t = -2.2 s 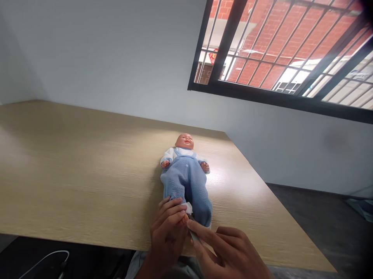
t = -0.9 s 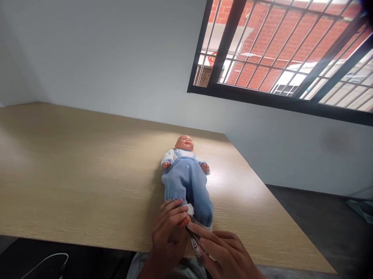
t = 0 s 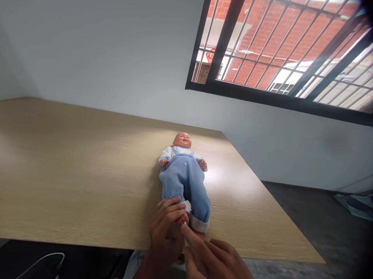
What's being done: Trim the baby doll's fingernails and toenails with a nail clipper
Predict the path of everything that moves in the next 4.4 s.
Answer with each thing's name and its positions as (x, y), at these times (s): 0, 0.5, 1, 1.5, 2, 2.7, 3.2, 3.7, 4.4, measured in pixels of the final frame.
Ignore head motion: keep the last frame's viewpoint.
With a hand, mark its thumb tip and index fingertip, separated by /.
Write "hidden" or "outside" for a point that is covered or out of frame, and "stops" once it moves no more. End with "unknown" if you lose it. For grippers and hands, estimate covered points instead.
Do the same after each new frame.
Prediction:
metal nail clipper: (186, 235) (183, 242) (190, 241) (187, 238) (184, 237) (179, 239) (182, 238) (182, 235) (179, 234)
left hand: (181, 218)/(186, 217) (182, 218)/(186, 216) (181, 217)/(184, 217) (181, 218)/(185, 218) (179, 219)/(185, 217) (182, 217)/(185, 216) (181, 214)/(182, 217) (182, 214)/(181, 220) (182, 214)/(181, 222)
right hand: (194, 245)/(188, 257) (191, 247)/(177, 251) (212, 257)/(194, 246) (200, 248)/(194, 258) (194, 247)/(181, 256) (193, 247)/(175, 253) (193, 247)/(180, 251) (191, 248)/(179, 254) (188, 243)/(173, 250)

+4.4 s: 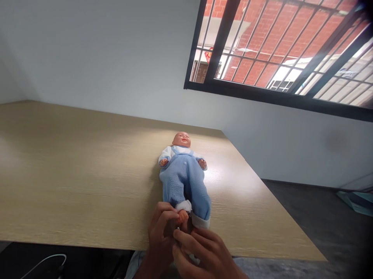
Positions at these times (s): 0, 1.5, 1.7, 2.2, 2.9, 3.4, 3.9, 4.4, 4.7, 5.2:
metal nail clipper: (178, 234) (203, 229) (196, 175) (183, 173) (188, 147) (182, 154) (180, 151) (181, 151) (183, 147) (182, 150)
baby doll in blue overalls: (184, 176) (186, 182) (189, 184) (187, 177) (186, 156) stops
left hand: (181, 214)/(180, 222) (179, 248)/(175, 255) (170, 214)/(173, 205) (162, 180)/(170, 177) (177, 150)/(178, 155) (175, 156)/(176, 157) (176, 154)/(177, 156) (177, 152)/(178, 155) stops
right hand: (187, 243)/(173, 250) (200, 233)/(205, 219) (196, 178)/(196, 165) (181, 170)/(179, 166) (193, 143)/(192, 146) (179, 156)/(183, 148) (179, 152)/(176, 149) (178, 151)/(176, 148) (181, 150)/(181, 142) (180, 153)/(178, 144)

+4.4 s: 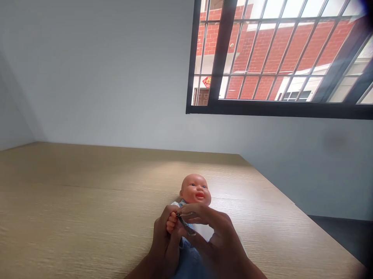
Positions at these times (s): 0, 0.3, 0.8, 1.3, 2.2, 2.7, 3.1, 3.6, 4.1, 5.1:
metal nail clipper: (186, 222) (189, 218) (187, 228) (187, 240) (190, 242) (189, 238) (188, 235) (189, 244) (190, 246) (191, 249)
left hand: (179, 218)/(183, 221) (180, 216)/(184, 223) (181, 217)/(182, 226) (183, 221)/(181, 229) (182, 218)/(181, 227) (183, 219)/(178, 227) (180, 217)/(180, 227) (180, 217)/(181, 225) (187, 223)/(180, 226) (178, 226)/(180, 210)
right hand: (181, 222)/(177, 218) (185, 224)/(183, 207) (185, 230)/(177, 218) (183, 231)/(176, 240) (186, 233)/(176, 240) (184, 238)/(175, 247) (191, 240)/(177, 223) (185, 239)/(179, 237) (189, 240)/(177, 248) (188, 245)/(180, 244)

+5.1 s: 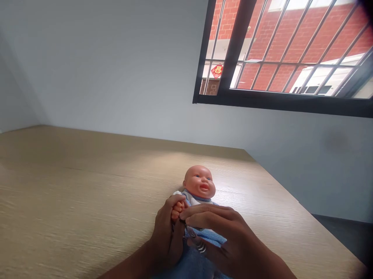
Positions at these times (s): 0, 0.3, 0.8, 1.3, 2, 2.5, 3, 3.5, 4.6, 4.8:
metal nail clipper: (195, 239) (192, 219) (195, 217) (192, 221) (190, 221) (184, 225) (230, 209) (288, 250) (273, 264) (270, 262)
baby doll in blue overalls: (199, 232) (198, 234) (200, 245) (212, 269) (206, 275) (208, 276) outside (224, 265) (228, 244) (227, 244)
left hand: (181, 215)/(184, 200) (170, 215)/(182, 196) (172, 215)/(172, 218) (171, 219)/(173, 218) (171, 218)/(173, 218) (171, 219)/(173, 219) (170, 239)/(179, 248) (242, 275)/outside (259, 263)/(262, 278) (260, 265)/(260, 278)
right hand: (191, 235)/(185, 234) (189, 231)/(190, 213) (183, 229)/(199, 215) (190, 216)/(199, 220) (188, 213)/(198, 230) (186, 218)/(188, 235) (246, 214)/(244, 240) (295, 248)/(281, 244) outside/(261, 256) (282, 277)/(261, 258)

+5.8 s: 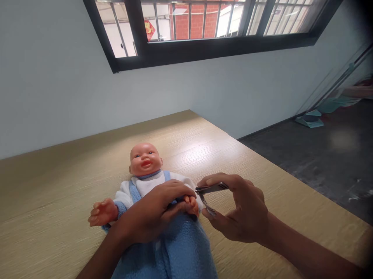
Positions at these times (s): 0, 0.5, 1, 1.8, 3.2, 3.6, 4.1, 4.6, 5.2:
metal nail clipper: (208, 197) (197, 206) (194, 203) (203, 202) (207, 193) (188, 209) (181, 207) (184, 208) (204, 202)
left hand: (196, 201)/(196, 210) (191, 193)/(194, 202) (192, 193)/(191, 204) (193, 187)/(191, 200) (188, 184)/(196, 190) (188, 186)/(201, 176) (190, 189)/(197, 185) (190, 192)/(199, 184) (193, 190)/(197, 187)
right hand: (202, 203)/(205, 186) (193, 215)/(196, 198) (195, 204)/(191, 199) (199, 206)/(202, 190) (201, 200)/(206, 185) (193, 214)/(191, 206) (192, 205)/(185, 206) (193, 200)/(187, 201) (199, 209)/(200, 194)

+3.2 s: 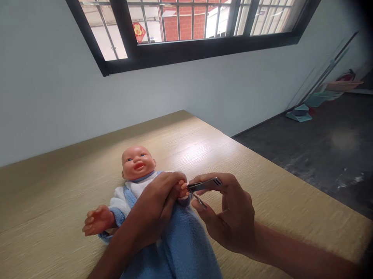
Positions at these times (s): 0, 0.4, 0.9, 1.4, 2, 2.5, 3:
metal nail clipper: (200, 191) (182, 208) (175, 207) (178, 208) (198, 200) (197, 193) (204, 184)
left hand: (183, 183)/(191, 189) (183, 186)/(195, 175) (184, 188)/(191, 184) (185, 192)/(193, 183) (188, 189)/(192, 186) (186, 190)/(191, 185) (191, 202)/(194, 200)
right hand: (195, 198)/(199, 183) (187, 213)/(185, 205) (186, 204)/(179, 206) (187, 199)/(181, 200) (193, 208)/(194, 193) (192, 195)/(194, 190) (195, 191)/(201, 186)

